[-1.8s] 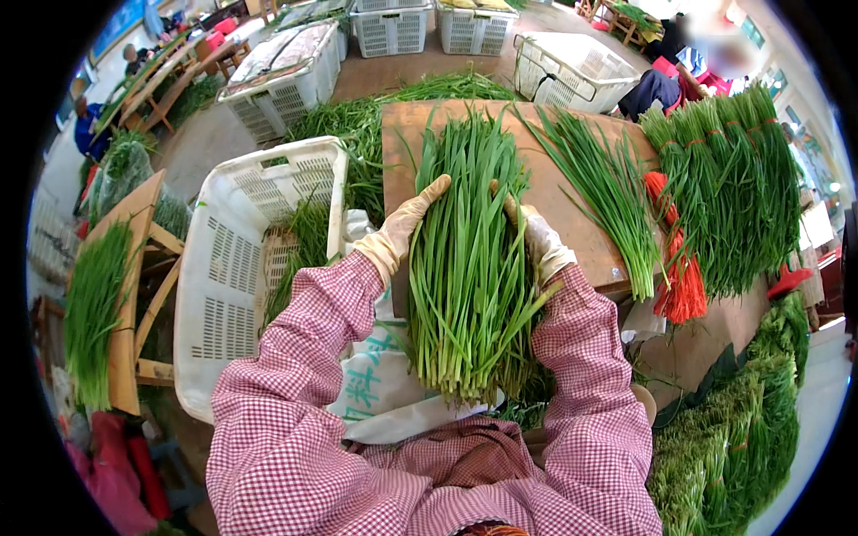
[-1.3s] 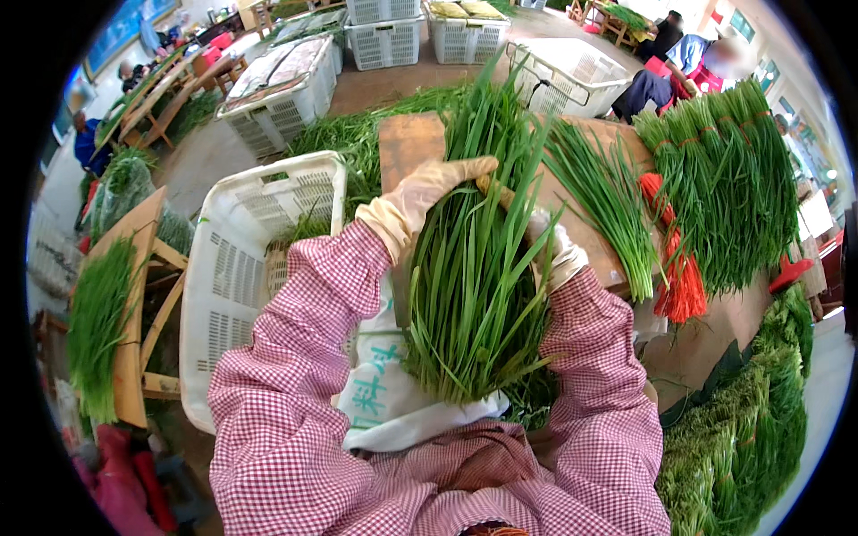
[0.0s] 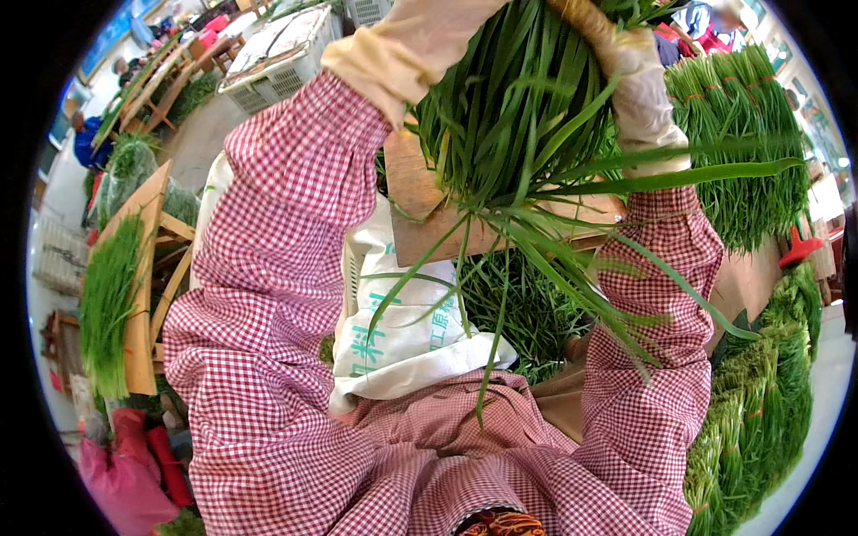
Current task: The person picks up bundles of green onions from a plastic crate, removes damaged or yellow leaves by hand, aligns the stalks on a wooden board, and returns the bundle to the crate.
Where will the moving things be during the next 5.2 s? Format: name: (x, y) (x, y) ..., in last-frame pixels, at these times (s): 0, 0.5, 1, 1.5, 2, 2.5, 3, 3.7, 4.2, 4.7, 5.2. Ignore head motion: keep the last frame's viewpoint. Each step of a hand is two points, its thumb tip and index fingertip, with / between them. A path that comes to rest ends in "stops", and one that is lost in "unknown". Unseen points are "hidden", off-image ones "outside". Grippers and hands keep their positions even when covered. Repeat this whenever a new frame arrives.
large bunch of green onions: (516, 94) (497, 115) (518, 107) (501, 121) (500, 124) (518, 106) (543, 106) (557, 149) (465, 61) (371, 19) (345, 7)
left hand: outside (582, 16)/outside (554, 8)/outside outside (228, 98)/(224, 50) (499, 130)/(478, 58) (583, 74)/(576, 45) (633, 83)/(630, 89) outside unknown
right hand: (560, 16)/(541, 2) (537, 45)/(528, 22) (548, 59)/(534, 47) (512, 49)/(502, 43) (521, 52)/(513, 44) (523, 61)/(510, 62) (562, 39)/(533, 10) (608, 89)/(586, 32) (478, 194)/(566, 112) (508, 293)/(515, 282) (622, 181)/(599, 153)

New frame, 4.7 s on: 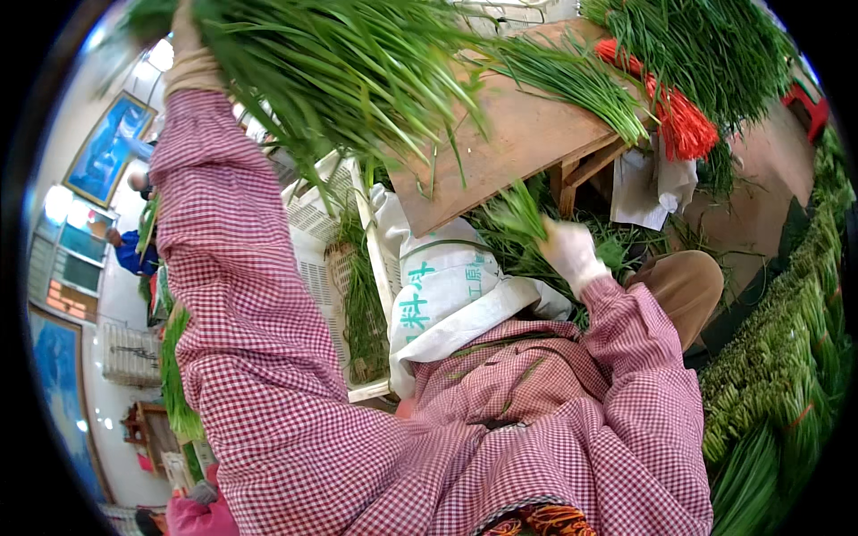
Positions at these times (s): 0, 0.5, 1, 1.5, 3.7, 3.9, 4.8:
large bunch of green onions: (322, 60) (290, 61) (336, 86) (299, 84) (348, 179) (346, 173) (399, 182)
left hand: outside (147, 23)/outside (187, 32)/(210, 12) (167, 39)/(198, 13) (225, 62)/(258, 55) (228, 70)/(261, 61) (271, 75)/(302, 65)
right hand: (539, 239)/(544, 228) (561, 82)/(540, 74) (525, 135)/(462, 138) (610, 213)/(588, 213) (468, 148)/(437, 144) (471, 190)/(440, 181) (552, 224)/(490, 208)

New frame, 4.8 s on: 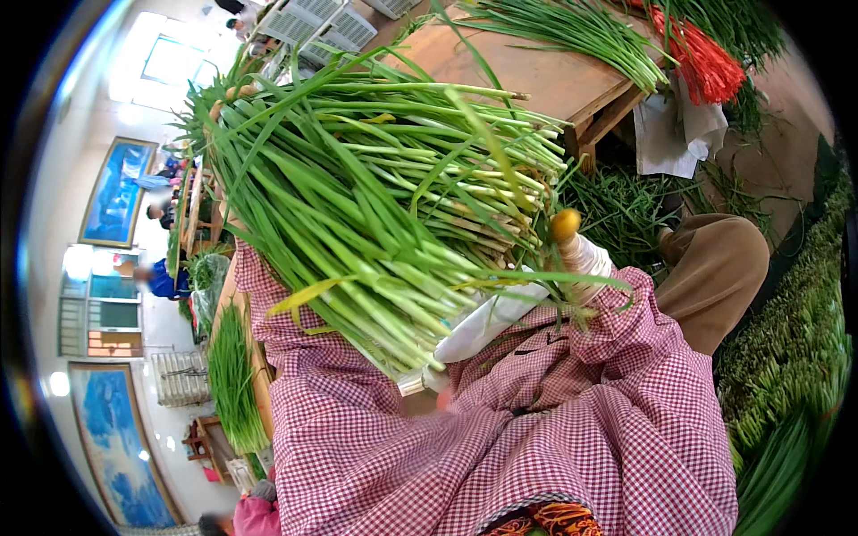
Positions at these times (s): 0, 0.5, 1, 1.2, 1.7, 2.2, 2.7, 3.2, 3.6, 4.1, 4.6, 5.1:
large bunch of green onions: (375, 194) (337, 199) (305, 185) (270, 203) (304, 173) (299, 171) (327, 164) (297, 122) (313, 112) (314, 81) (313, 87) (289, 119)
left hand: (205, 130)/(232, 107) (177, 154)/(199, 131) (145, 161)/(161, 128) (130, 184)/(143, 150) (131, 152)/(152, 130) (125, 152)/(152, 117) (141, 142)/(149, 107) (146, 114)/(162, 88) (164, 93)/(172, 74) (154, 64)/(190, 39) (160, 74)/(188, 52) (148, 109)/(162, 100)
right hand: (550, 222)/(479, 205) (567, 261)/(561, 270) (498, 173)/(458, 166) (458, 166)/(428, 166) (490, 147)/(459, 138) (481, 148)/(449, 145) (570, 139)/(565, 181) (487, 144)/(438, 151) (501, 119)/(442, 119) (558, 173)/(531, 177) (445, 122)/(417, 121) (552, 200)/(539, 199)

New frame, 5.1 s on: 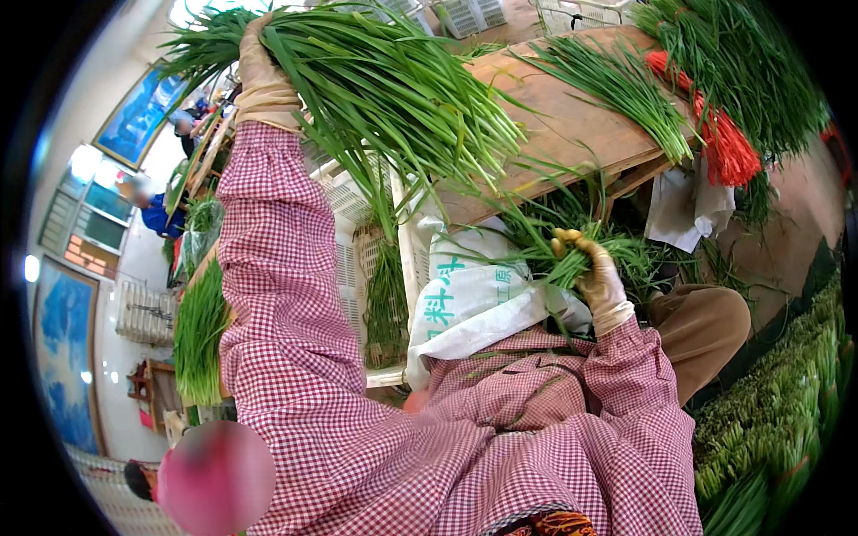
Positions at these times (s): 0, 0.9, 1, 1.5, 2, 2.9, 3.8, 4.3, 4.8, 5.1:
large bunch of green onions: (369, 87) (365, 108) (365, 104) (384, 113) (393, 114) (372, 84) (384, 72) (410, 97) (409, 111) (402, 119)
left hand: (248, 19)/(263, 17) (250, 49)/(281, 28) (257, 52)/(287, 35) (267, 61)/(281, 40) (251, 47)/(267, 45) (249, 3)/(267, 2) (223, 17)/outside (276, 47)/(309, 32) (273, 58)/(303, 42) (269, 64)/(298, 48)
right hand: (570, 235)/(559, 232) (514, 200)/(489, 192) (500, 196)/(472, 187) (491, 202)/(467, 186) (553, 180)/(504, 167) (491, 209)/(500, 196) (497, 145)/(452, 142) (577, 157)/(514, 132) (589, 191)/(515, 143) (592, 180)/(508, 155)

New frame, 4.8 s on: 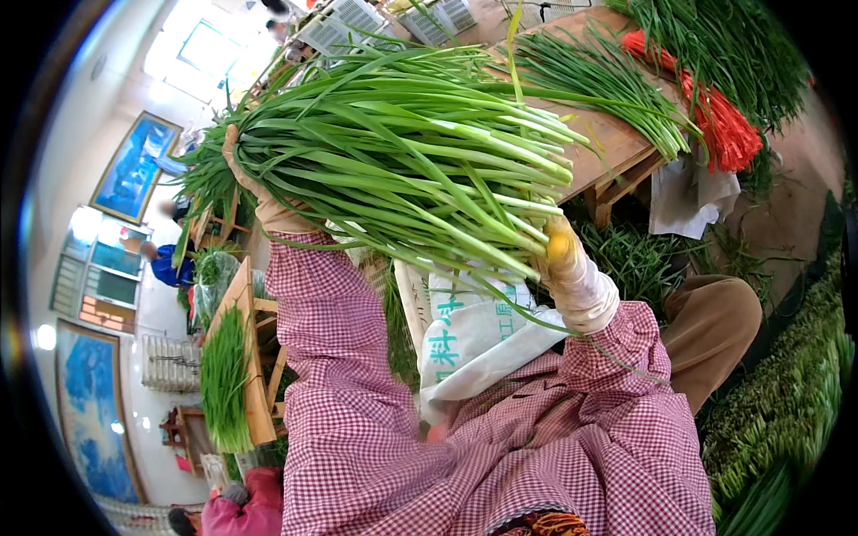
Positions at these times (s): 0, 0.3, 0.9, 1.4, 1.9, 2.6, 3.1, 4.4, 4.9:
large bunch of green onions: (382, 154) (377, 163) (351, 182) (354, 199) (352, 184) (347, 179) (337, 224) (365, 145) (370, 150)
left hand: (234, 129)/(259, 105) (232, 135)/(257, 112) (192, 158)/(221, 130) (192, 148)/(221, 126) (189, 152)/(222, 119) (188, 165)/(215, 139) (192, 173)/(216, 149) (214, 101)/(235, 86) (216, 109)/(237, 98)
right hand: (566, 248)/(488, 186) (572, 228)/(483, 198) (488, 248)/(464, 203) (485, 286)/(462, 232) (490, 261)/(469, 229) (602, 267)/(590, 264) (533, 240)/(455, 235) (529, 213)/(499, 199) (559, 238)/(472, 203)

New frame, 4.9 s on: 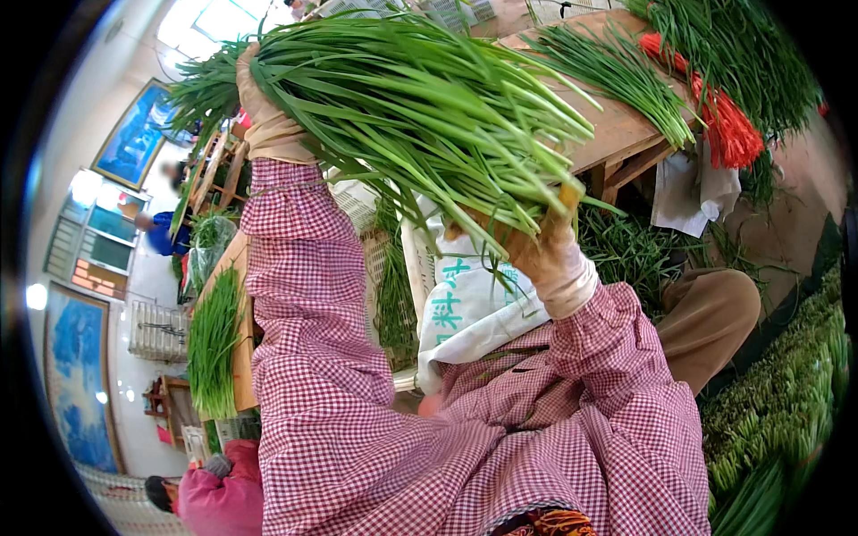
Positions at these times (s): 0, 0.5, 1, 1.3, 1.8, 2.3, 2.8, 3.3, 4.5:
large bunch of green onions: (395, 107) (388, 125) (376, 148) (372, 160) (366, 151) (351, 173) (339, 180) (368, 186) (388, 199)
left hand: (252, 51)/(274, 43) (242, 72)/(266, 54) (231, 95)/(264, 73) (220, 100)/(257, 76) (206, 99)/(238, 85) (208, 98)/(229, 91) (180, 137)/(215, 109) (214, 140)/(233, 120) (260, 108)/(281, 112)
right hand: (578, 185)/(495, 154) (515, 186)/(483, 175) (475, 254)/(456, 209) (480, 255)/(454, 224) (599, 246)/(590, 234) (499, 155)/(503, 124) (583, 257)/(578, 259) (479, 183)/(507, 170) (526, 174)/(528, 125)

